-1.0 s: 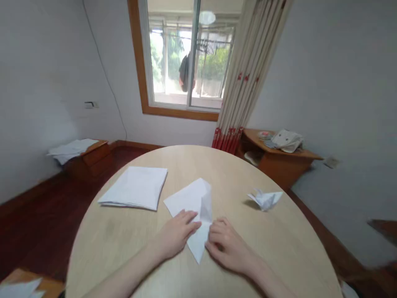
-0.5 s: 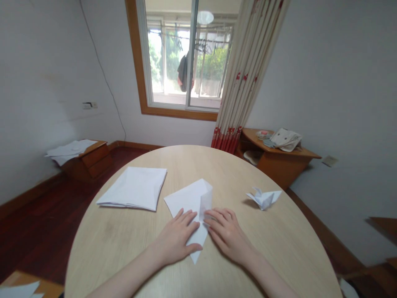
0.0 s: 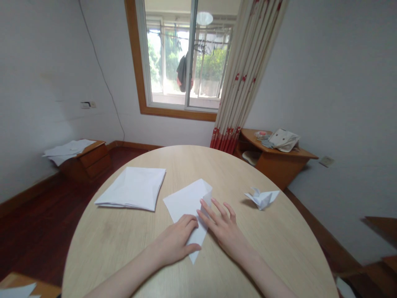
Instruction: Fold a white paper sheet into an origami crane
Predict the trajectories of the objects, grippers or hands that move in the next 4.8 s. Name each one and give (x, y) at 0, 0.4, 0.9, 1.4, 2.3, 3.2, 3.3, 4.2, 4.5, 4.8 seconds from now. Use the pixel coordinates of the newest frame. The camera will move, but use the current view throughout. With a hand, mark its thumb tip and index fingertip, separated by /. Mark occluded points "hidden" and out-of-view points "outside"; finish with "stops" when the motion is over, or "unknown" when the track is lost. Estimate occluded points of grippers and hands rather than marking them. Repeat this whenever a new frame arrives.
white paper sheet: (192, 209) (194, 209) (197, 210) (197, 210) (196, 208) (194, 217) stops
left hand: (198, 248)/(200, 231) (196, 246)/(200, 230) (198, 256)/(206, 233) (201, 253)/(208, 232) (196, 225)/(196, 214) (192, 222)/(195, 207) (192, 221)/(195, 209) (203, 238)/(196, 230) (201, 235)/(195, 233) (202, 241)/(196, 233)
right hand: (209, 222)/(198, 211) (217, 218)/(206, 212) (227, 215)/(217, 221) (220, 225)/(213, 228) (215, 222)/(217, 229) (209, 232)/(210, 240) (208, 234)/(209, 241) (209, 234)/(208, 238) (209, 233)/(208, 236) (208, 231)/(207, 236)

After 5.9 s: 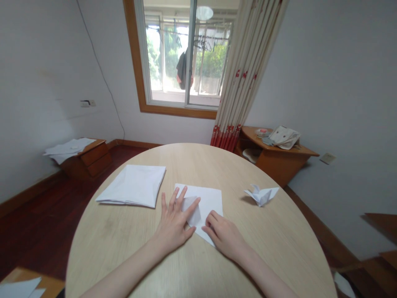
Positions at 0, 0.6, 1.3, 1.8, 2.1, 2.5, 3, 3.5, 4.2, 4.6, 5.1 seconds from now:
left hand: (195, 223)/(199, 199) (193, 222)/(194, 194) (193, 220)/(192, 191) (190, 221)/(191, 191) (190, 222)/(191, 192) (190, 222)/(192, 192) (189, 222)/(192, 192) (190, 222)/(192, 192) (190, 221)/(193, 194) (189, 220)/(195, 197) (195, 222)/(201, 208)
right hand: (205, 226)/(206, 229) (198, 229)/(203, 230) (199, 229)/(204, 229) (202, 233)/(207, 233) (204, 238)/(210, 236) (209, 246)/(217, 238) (216, 256)/(222, 239) (222, 262)/(222, 239) (210, 230)/(210, 230) (205, 227)/(198, 217) (206, 225)/(197, 218)

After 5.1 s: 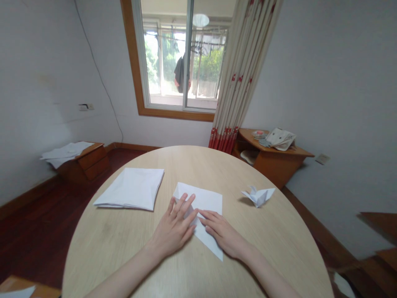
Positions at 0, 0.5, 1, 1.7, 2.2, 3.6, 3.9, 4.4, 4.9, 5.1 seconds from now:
left hand: (194, 224)/(200, 210) (192, 220)/(187, 225) (193, 234)/(185, 219) (174, 220)/(186, 210) (174, 219)/(186, 216) (195, 241)/(197, 225) (192, 233)/(191, 232) (183, 228)/(191, 227) (184, 225)/(188, 226) (189, 224)/(188, 227)
right hand: (204, 227)/(195, 220) (207, 227)/(195, 218) (206, 229)/(201, 210) (204, 234)/(198, 215) (206, 250)/(199, 222) (204, 236)/(199, 221) (204, 233)/(200, 221) (216, 244)/(204, 224) (218, 226)/(215, 233) (216, 221)/(219, 229)

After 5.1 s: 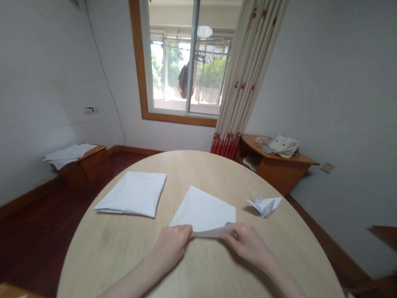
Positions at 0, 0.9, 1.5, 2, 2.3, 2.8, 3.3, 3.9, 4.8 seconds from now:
white paper sheet: (204, 215) (203, 216) (202, 217) (200, 218) (199, 219) (197, 220) (196, 220) (195, 220) (192, 218)
left hand: (191, 233)/(191, 236) (195, 239)/(199, 224) (196, 245)/(203, 239) (198, 248)/(205, 237) (198, 247)/(205, 237) (197, 247)/(203, 240) (197, 251)/(203, 240) (200, 251)/(203, 235) (196, 248)/(202, 233)
right hand: (221, 231)/(224, 240) (223, 219)/(226, 222) (221, 220)/(220, 209) (214, 229)/(210, 208) (212, 230)/(209, 209) (212, 231)/(207, 211) (209, 230)/(206, 211) (210, 226)/(208, 208) (215, 224)/(216, 231)

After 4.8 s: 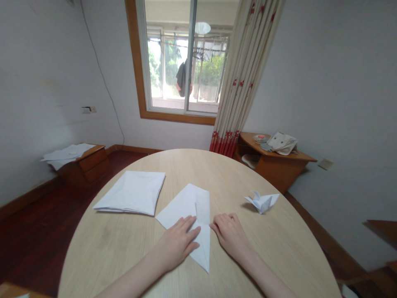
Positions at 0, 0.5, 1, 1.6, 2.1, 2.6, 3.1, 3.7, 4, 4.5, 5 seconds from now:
left hand: (195, 244)/(200, 230) (195, 244)/(201, 230) (195, 245)/(201, 229) (195, 244)/(201, 229) (195, 244)/(201, 230) (195, 243)/(201, 229) (194, 243)/(200, 229) (196, 240)/(201, 231) (202, 251)/(199, 233) (201, 250)/(200, 232) (198, 251)/(204, 238)
right hand: (213, 221)/(215, 228) (212, 227)/(214, 235) (211, 237)/(214, 246) (215, 252)/(217, 259) (214, 264)/(217, 267) (214, 269)/(217, 272) (213, 273)/(216, 276) (206, 242)/(213, 252) (209, 231)/(206, 234) (215, 229)/(201, 214) (216, 226)/(206, 222)

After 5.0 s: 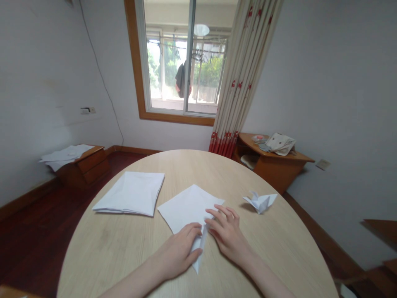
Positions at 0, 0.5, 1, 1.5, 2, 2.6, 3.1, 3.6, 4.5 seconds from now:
white paper sheet: (192, 214) (193, 215) (195, 215) (195, 215) (195, 214) (198, 213) (200, 217) stops
left hand: (197, 251)/(203, 238) (203, 255)/(204, 250) (198, 250)/(202, 247) (198, 253)/(202, 246) (190, 243)/(205, 231) (180, 233)/(200, 224) (192, 234)/(194, 221) (193, 238)/(193, 219) (196, 236)/(194, 240)
right hand: (215, 226)/(205, 223) (221, 229)/(208, 230) (221, 237)/(211, 238) (215, 226)/(205, 216) (212, 228)/(205, 217) (212, 230)/(205, 222) (211, 238)/(198, 236) (207, 256)/(195, 242) (205, 243)/(199, 248)

